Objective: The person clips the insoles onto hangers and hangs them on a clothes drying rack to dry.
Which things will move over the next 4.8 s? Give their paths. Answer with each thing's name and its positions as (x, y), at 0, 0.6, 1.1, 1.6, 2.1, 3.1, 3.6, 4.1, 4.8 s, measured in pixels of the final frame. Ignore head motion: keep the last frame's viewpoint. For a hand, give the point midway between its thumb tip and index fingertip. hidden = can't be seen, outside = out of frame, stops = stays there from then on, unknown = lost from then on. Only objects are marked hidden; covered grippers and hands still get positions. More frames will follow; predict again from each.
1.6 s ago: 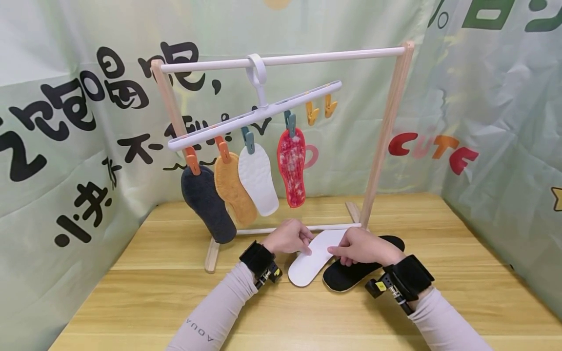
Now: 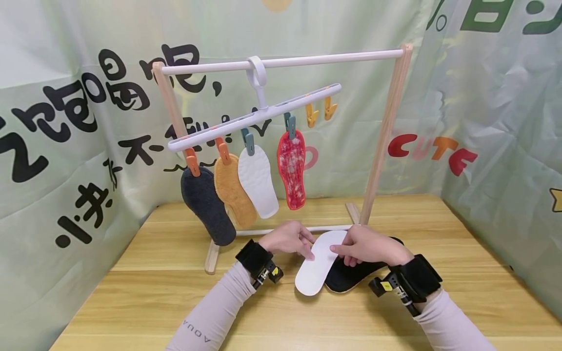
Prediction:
smooth white insole: (320, 260) (321, 256) (322, 246) (323, 242) (322, 240) (323, 235) (323, 233) (323, 229) (323, 224)
left hand: (320, 253) (320, 249) (319, 242) (319, 237) (318, 237) (317, 236) stops
right hand: (343, 259) (344, 256) (343, 249) (343, 244) (342, 241) (342, 236) (342, 234) (342, 231) (341, 224)

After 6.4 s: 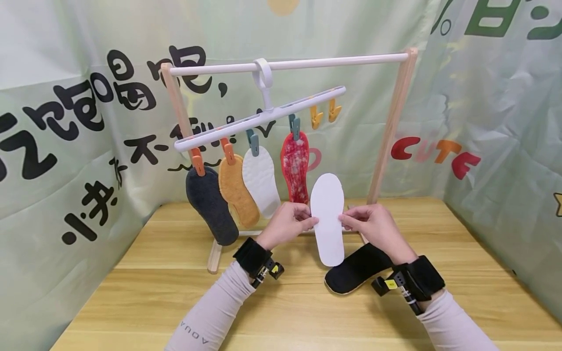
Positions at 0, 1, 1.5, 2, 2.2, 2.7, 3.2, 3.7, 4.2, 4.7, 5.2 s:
smooth white insole: (328, 219) (318, 211) (317, 202) (320, 197) (318, 196) (314, 193) stops
left hand: (321, 224) (312, 214) (312, 206) (314, 200) (314, 199) (310, 196) stops
right hand: (346, 221) (344, 198) (337, 155) (324, 128) (320, 122) (320, 116) (323, 117) (321, 121) stops

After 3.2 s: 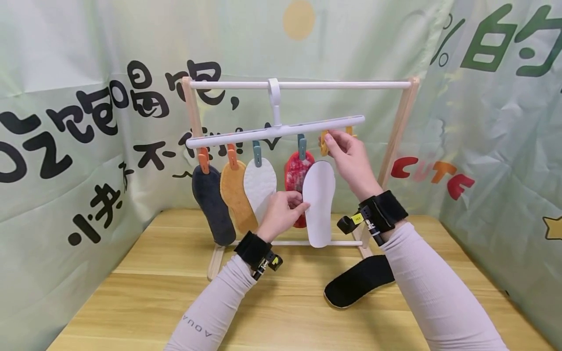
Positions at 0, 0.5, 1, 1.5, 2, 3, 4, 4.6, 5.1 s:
smooth white insole: (319, 204) (315, 203) (318, 203) (316, 202) (317, 201) (317, 197) (316, 191) (321, 185) (320, 176)
right hand: (330, 133) (328, 137) (328, 138) (326, 139) (327, 139) (324, 141) (325, 149) (341, 158) (346, 173)

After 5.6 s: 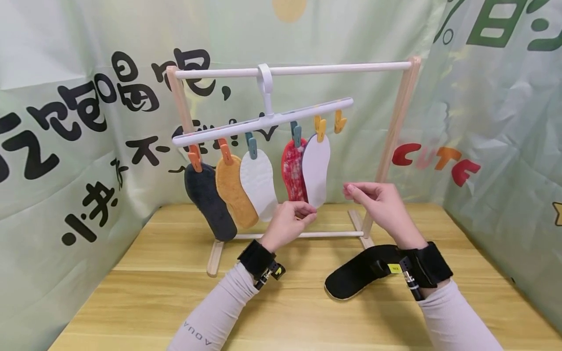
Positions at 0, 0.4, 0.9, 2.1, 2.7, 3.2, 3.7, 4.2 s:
left hand: (322, 216) (326, 221) (329, 225) (339, 244) (341, 254) (342, 261) (341, 265) (341, 266)
right hand: (350, 187) (355, 206) (361, 218) (376, 257) (374, 268) (377, 271) (386, 271) (398, 266)

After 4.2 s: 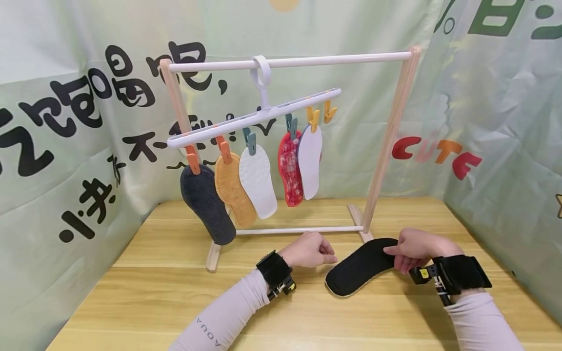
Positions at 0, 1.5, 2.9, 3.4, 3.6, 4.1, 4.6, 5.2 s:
left hand: (340, 261) (346, 262) (350, 270) (350, 271) (350, 271) (351, 269) (350, 265) (349, 265)
right hand: (398, 261) (394, 263) (389, 263) (389, 262) (389, 261) (389, 261) (388, 260) (385, 257)

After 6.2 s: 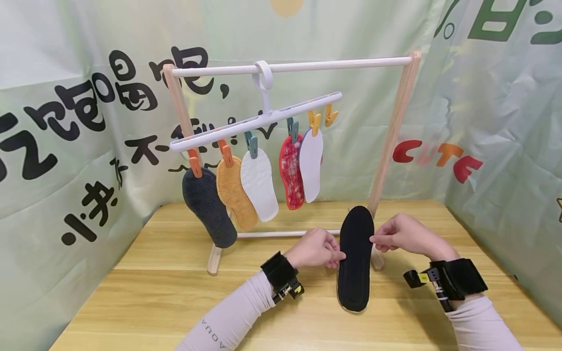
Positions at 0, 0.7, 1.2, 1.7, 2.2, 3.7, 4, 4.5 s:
black insole: (356, 258) (353, 249) (351, 245) (348, 239) (344, 232) (332, 196) (333, 193) (334, 191)
left hand: (348, 259) (346, 252) (343, 246) (341, 242) (338, 235) (326, 202) (325, 198) (327, 197)
right hand: (380, 246) (374, 235) (372, 230) (368, 226) (365, 218) (347, 124) (343, 115) (339, 108)

